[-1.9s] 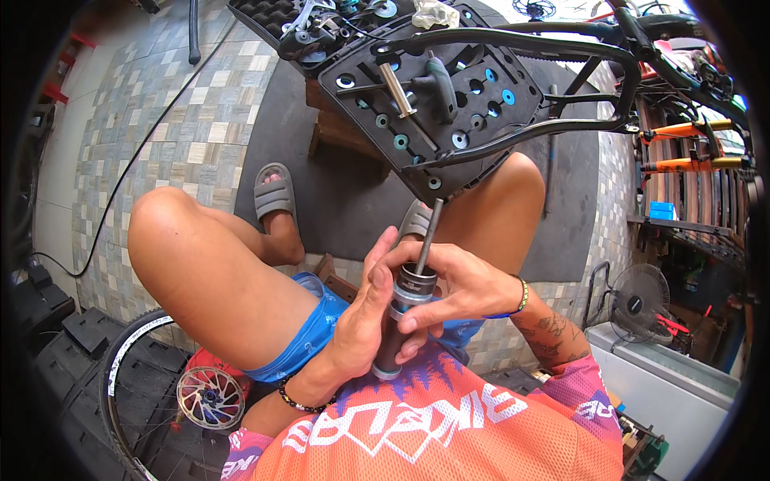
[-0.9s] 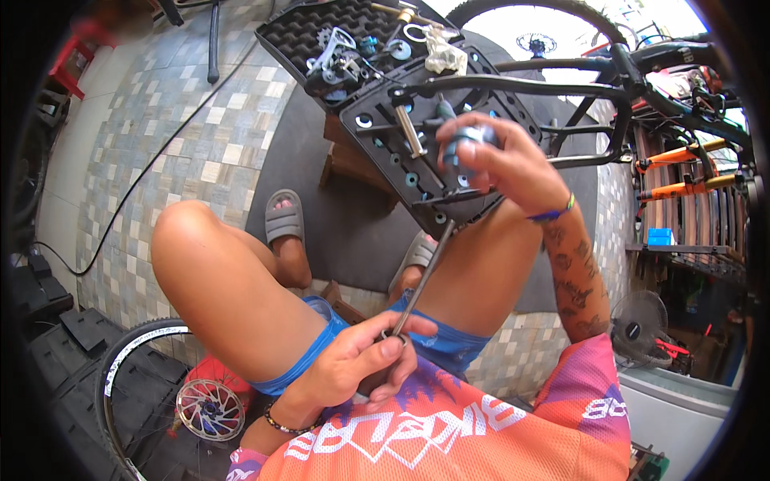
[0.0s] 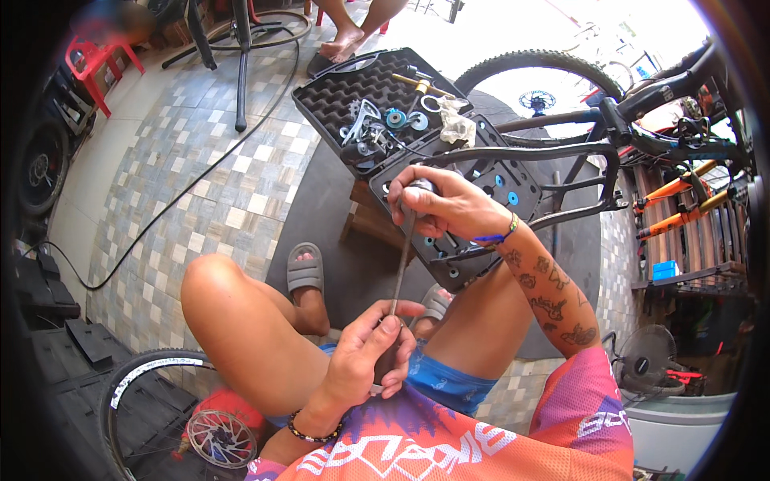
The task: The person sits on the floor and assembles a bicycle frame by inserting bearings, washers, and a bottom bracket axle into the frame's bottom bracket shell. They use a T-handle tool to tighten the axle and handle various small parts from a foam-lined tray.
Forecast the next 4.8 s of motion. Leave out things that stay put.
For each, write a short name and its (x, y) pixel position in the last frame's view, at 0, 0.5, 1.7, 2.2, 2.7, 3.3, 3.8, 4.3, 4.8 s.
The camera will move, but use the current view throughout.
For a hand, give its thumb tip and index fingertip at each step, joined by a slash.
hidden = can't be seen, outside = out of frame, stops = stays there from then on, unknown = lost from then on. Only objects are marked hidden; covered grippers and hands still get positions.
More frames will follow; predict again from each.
black cylindrical press tool with threaded rod: (386, 355) (391, 349) (402, 344) (394, 330) (418, 338) (420, 345) (420, 349) (417, 372) (430, 378)
black bearing cup with silver-blue ring: (420, 192) (425, 219) (442, 242) (401, 279) (421, 301) (427, 310) (423, 312) (421, 345) (438, 362)
left hand: (391, 317)/(417, 312) (400, 318)/(419, 320) (415, 313)/(426, 318) (391, 293)/(408, 295) (395, 292)/(438, 304) (401, 293)/(438, 308) (411, 306)/(434, 309) (414, 340)/(433, 358) (427, 359)/(442, 374)
right hand: (400, 194)/(394, 203) (406, 241)/(402, 226) (434, 232)/(418, 242) (419, 262)/(392, 263) (440, 230)/(423, 246) (439, 236)/(426, 254) (441, 249)/(432, 264) (437, 291)/(427, 302) (446, 362)/(434, 340)

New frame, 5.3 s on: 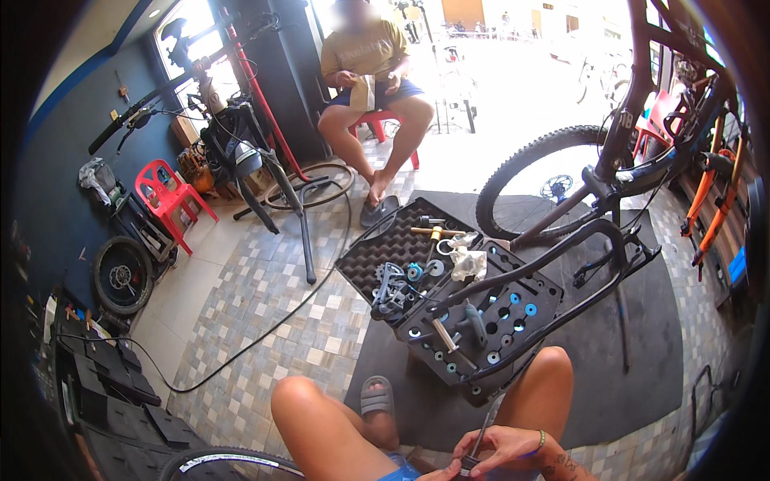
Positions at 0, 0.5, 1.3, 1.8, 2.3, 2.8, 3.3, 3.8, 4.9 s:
black cylindrical press tool with threaded rod: (466, 471) (462, 465) (445, 447) (425, 409) (424, 412) (431, 428) (440, 449) (443, 449) (451, 458)
black bearing cup with silver-blue ring: (469, 462) (470, 450) (521, 333) (455, 393) (459, 391) (474, 370) (474, 354) (457, 416) (456, 440)
left hand: (460, 463)/(476, 474) (459, 455)/(475, 462) (447, 422)/(471, 427) (453, 395)/(447, 389) (439, 398)/(449, 390) (436, 408)/(462, 400) (441, 423)/(470, 435) (428, 412)/(472, 435) (439, 432)/(473, 443)
right hand: (473, 474)/(456, 456) (475, 460)/(463, 438) (544, 323)/(515, 314) (469, 392)/(465, 377) (458, 402)/(454, 377) (465, 385)/(471, 348) (479, 364)/(463, 336) (461, 430)/(450, 386) (484, 385)/(478, 373)

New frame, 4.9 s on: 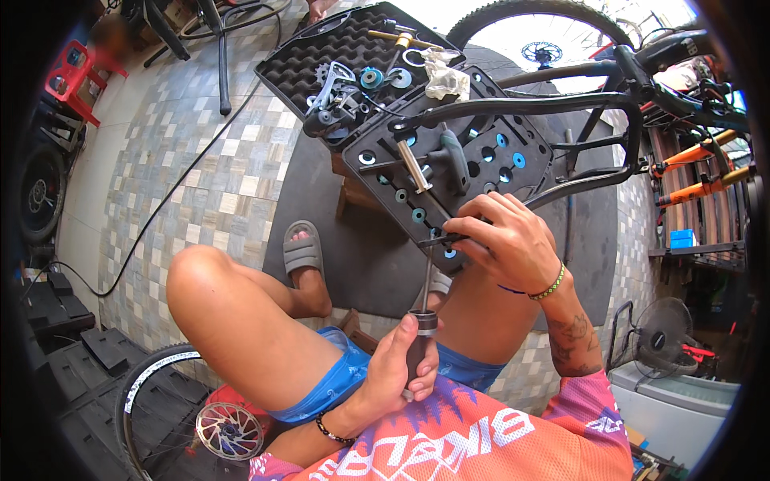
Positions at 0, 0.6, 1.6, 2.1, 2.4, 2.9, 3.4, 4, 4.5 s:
black cylindrical press tool with threaded rod: (417, 349) (437, 311) (444, 311) (444, 312) (443, 306) (448, 309) (455, 310) (463, 307) (466, 307)
black bearing cup with silver-blue ring: (422, 322) (435, 272) (442, 275) (444, 278) (439, 272) (448, 271) (457, 274) (467, 273) (470, 273)
rear derailleur: (333, 106) (333, 106) (333, 106) (333, 106) (333, 106) (335, 103) (340, 100) (350, 116) (385, 90)
left hand: (402, 312)/(441, 326) (407, 268)/(455, 268) (421, 266)/(458, 269) (424, 265)/(453, 259) (425, 263)/(449, 253) (431, 264)/(455, 254) (444, 266)/(465, 255) (454, 264)/(473, 257) (458, 263)/(481, 257)
right hand: (461, 248)/(456, 229) (466, 276)/(460, 241) (477, 265)/(461, 243) (474, 262)/(464, 236) (449, 120)/(442, 101) (373, 83)/(341, 66) (323, 90)/(345, 85) (358, 100)/(368, 85) (398, 73)/(418, 58)

